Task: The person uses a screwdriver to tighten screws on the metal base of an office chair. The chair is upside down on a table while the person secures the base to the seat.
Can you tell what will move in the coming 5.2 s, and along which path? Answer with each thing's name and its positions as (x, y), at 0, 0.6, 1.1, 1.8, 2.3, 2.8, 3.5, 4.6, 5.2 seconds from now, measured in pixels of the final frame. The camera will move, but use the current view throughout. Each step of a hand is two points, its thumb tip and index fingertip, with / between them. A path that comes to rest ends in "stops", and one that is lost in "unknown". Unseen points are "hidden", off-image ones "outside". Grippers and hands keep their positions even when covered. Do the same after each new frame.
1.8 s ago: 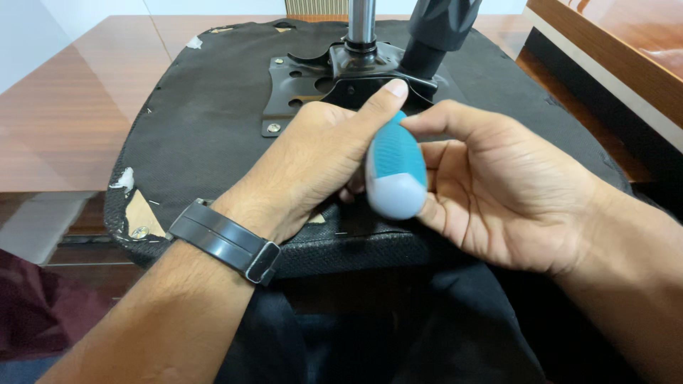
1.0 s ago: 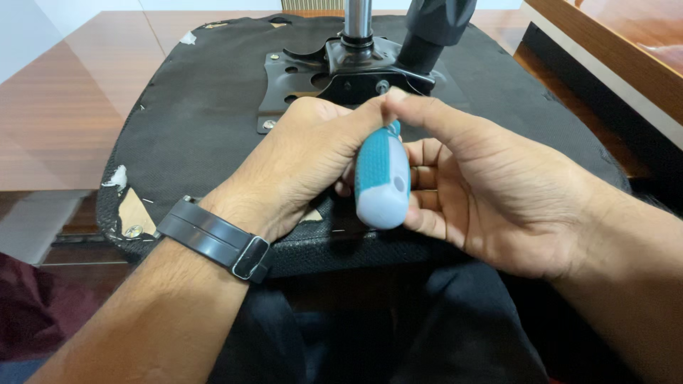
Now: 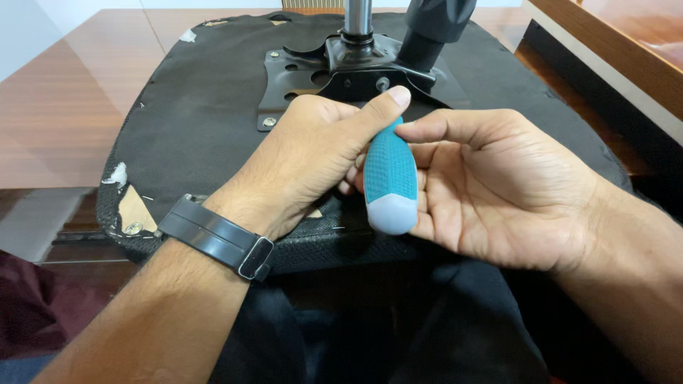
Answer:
teal and grey screwdriver: (390, 163) (388, 163) (399, 159) (385, 160) (389, 167) (401, 162) (374, 163) (402, 175) (404, 172)
left hand: (401, 95)/(387, 167) (397, 96)/(378, 169) (399, 89)/(374, 165) (394, 86)/(378, 164) (397, 92)/(383, 163) (394, 92)/(384, 163) (386, 81)/(371, 158) (399, 98)/(385, 163) (395, 101)/(386, 159)
right hand: (403, 123)/(367, 157) (400, 117)/(366, 159) (405, 111)/(366, 150) (390, 113)/(376, 149) (395, 109)/(371, 155) (406, 119)/(375, 161) (386, 125)/(384, 161) (385, 114)/(368, 161) (403, 127)/(382, 162)

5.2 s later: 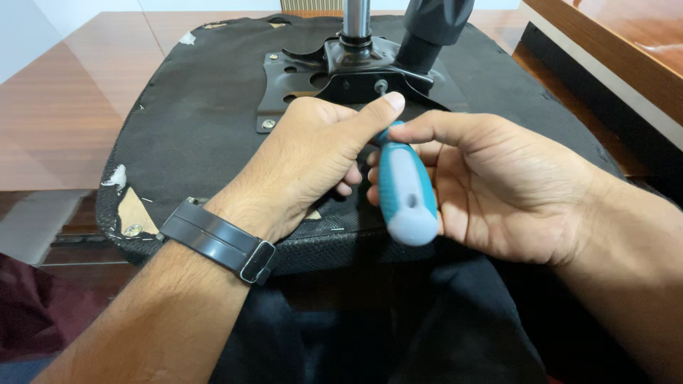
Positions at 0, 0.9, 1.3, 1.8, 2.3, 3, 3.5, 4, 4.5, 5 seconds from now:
teal and grey screwdriver: (401, 173) (389, 168) (393, 172) (390, 176) (385, 170) (390, 169) (382, 169) (398, 169) (396, 168) (405, 168)
right hand: (400, 128)/(380, 162) (393, 126)/(384, 155) (385, 122)/(374, 158) (383, 134)/(373, 165) (383, 114)/(371, 155) (396, 122)/(377, 156) (382, 114)/(366, 163) (399, 121)/(375, 162) (387, 120)/(373, 158) (399, 115)/(378, 158)

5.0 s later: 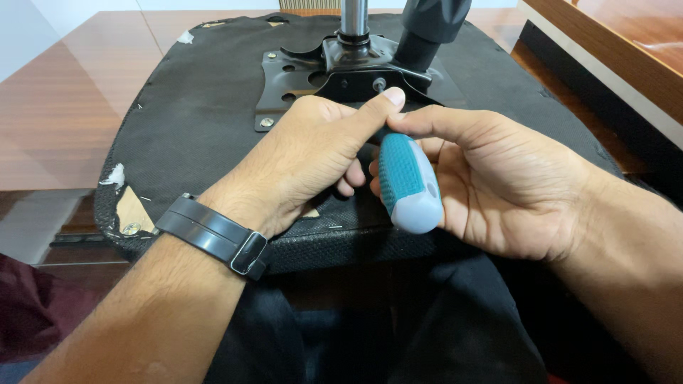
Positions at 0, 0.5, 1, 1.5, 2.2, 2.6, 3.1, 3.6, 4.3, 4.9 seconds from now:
teal and grey screwdriver: (403, 165) (381, 168) (393, 170) (387, 168) (401, 163) (389, 169) (387, 168) (387, 168) (374, 167) (390, 165)
right hand: (397, 113)/(377, 156) (382, 125)/(362, 155) (385, 126)/(364, 157) (385, 120)/(369, 162) (399, 113)/(384, 155) (385, 121)/(367, 160) (381, 111)/(362, 165) (394, 107)/(368, 161) (380, 119)/(370, 170) (385, 113)/(360, 157)

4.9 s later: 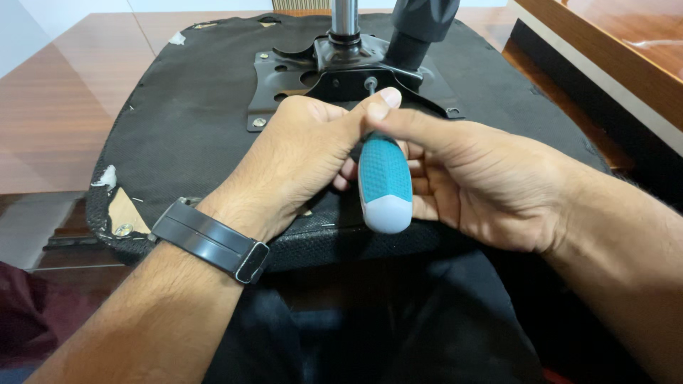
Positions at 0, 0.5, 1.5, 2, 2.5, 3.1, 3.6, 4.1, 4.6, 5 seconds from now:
teal and grey screwdriver: (382, 164) (401, 164) (383, 167) (383, 167) (382, 171) (390, 170) stops
left hand: (387, 95)/(375, 161) (391, 99)/(372, 168) (390, 99)/(372, 169) (376, 87)/(382, 142) (382, 97)/(370, 161) (382, 95)/(379, 150) (375, 92)/(375, 140) (379, 95)/(377, 145) stops
right hand: (376, 112)/(353, 157) (392, 116)/(363, 156) (378, 119)/(353, 156) (388, 128)/(365, 160) (368, 123)/(352, 165) (372, 113)/(353, 156) (388, 116)/(380, 153) (376, 110)/(366, 157) (386, 112)/(372, 154) (386, 117)/(388, 157)

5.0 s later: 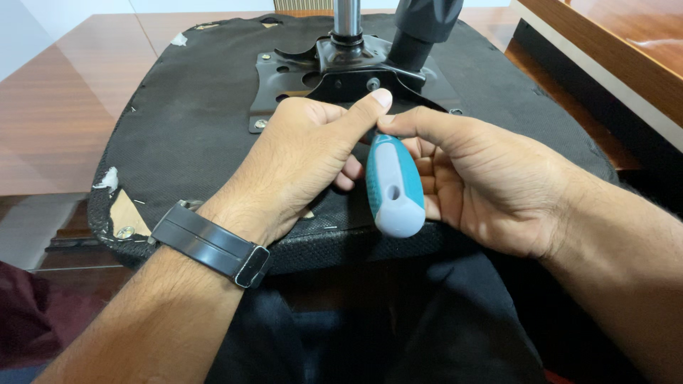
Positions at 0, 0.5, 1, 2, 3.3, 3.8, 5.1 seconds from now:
teal and grey screwdriver: (391, 167) (392, 168) (385, 170) (385, 165) (379, 172) (376, 169) (390, 168)
left hand: (382, 100)/(378, 142) (381, 99)/(381, 146) (383, 98)/(381, 155) (378, 88)/(378, 159) (383, 95)/(374, 172) (385, 94)/(386, 161) (387, 96)/(379, 155)
right hand: (387, 118)/(390, 159) (385, 111)/(384, 151) (376, 119)/(359, 159) (385, 121)/(366, 158) (368, 125)/(367, 173) (376, 119)/(373, 179) (376, 115)/(355, 157)

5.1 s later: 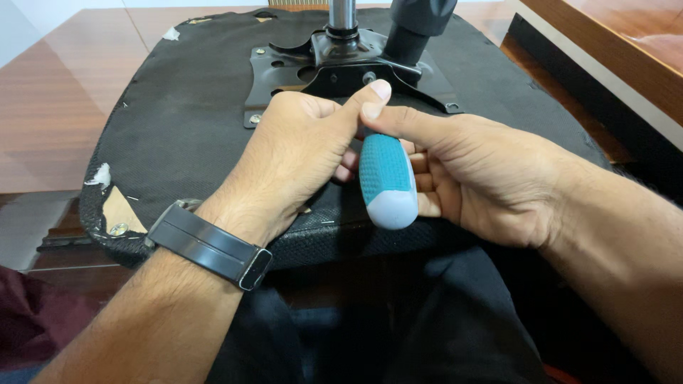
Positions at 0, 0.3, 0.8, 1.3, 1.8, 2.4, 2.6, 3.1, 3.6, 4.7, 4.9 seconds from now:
teal and grey screwdriver: (384, 162) (390, 157) (382, 164) (368, 166) (365, 171) (368, 162) (368, 166) (383, 170) (372, 170) (382, 166) (381, 164)
left hand: (380, 88)/(373, 149) (381, 88)/(368, 162) (384, 90)/(363, 166) (382, 86)/(385, 155) (381, 93)/(374, 169) (388, 86)/(377, 159) (391, 90)/(385, 157) (377, 86)/(370, 164) (382, 95)/(361, 172) (382, 84)/(381, 159) (389, 83)/(387, 155)
right hand: (370, 107)/(348, 151) (388, 106)/(359, 153) (362, 109)/(346, 159) (361, 113)/(367, 167) (362, 127)/(366, 179) (378, 122)/(370, 164) (381, 118)/(362, 154) (380, 128)/(360, 158) (360, 116)/(349, 173) (371, 115)/(354, 152) (373, 115)/(353, 158)

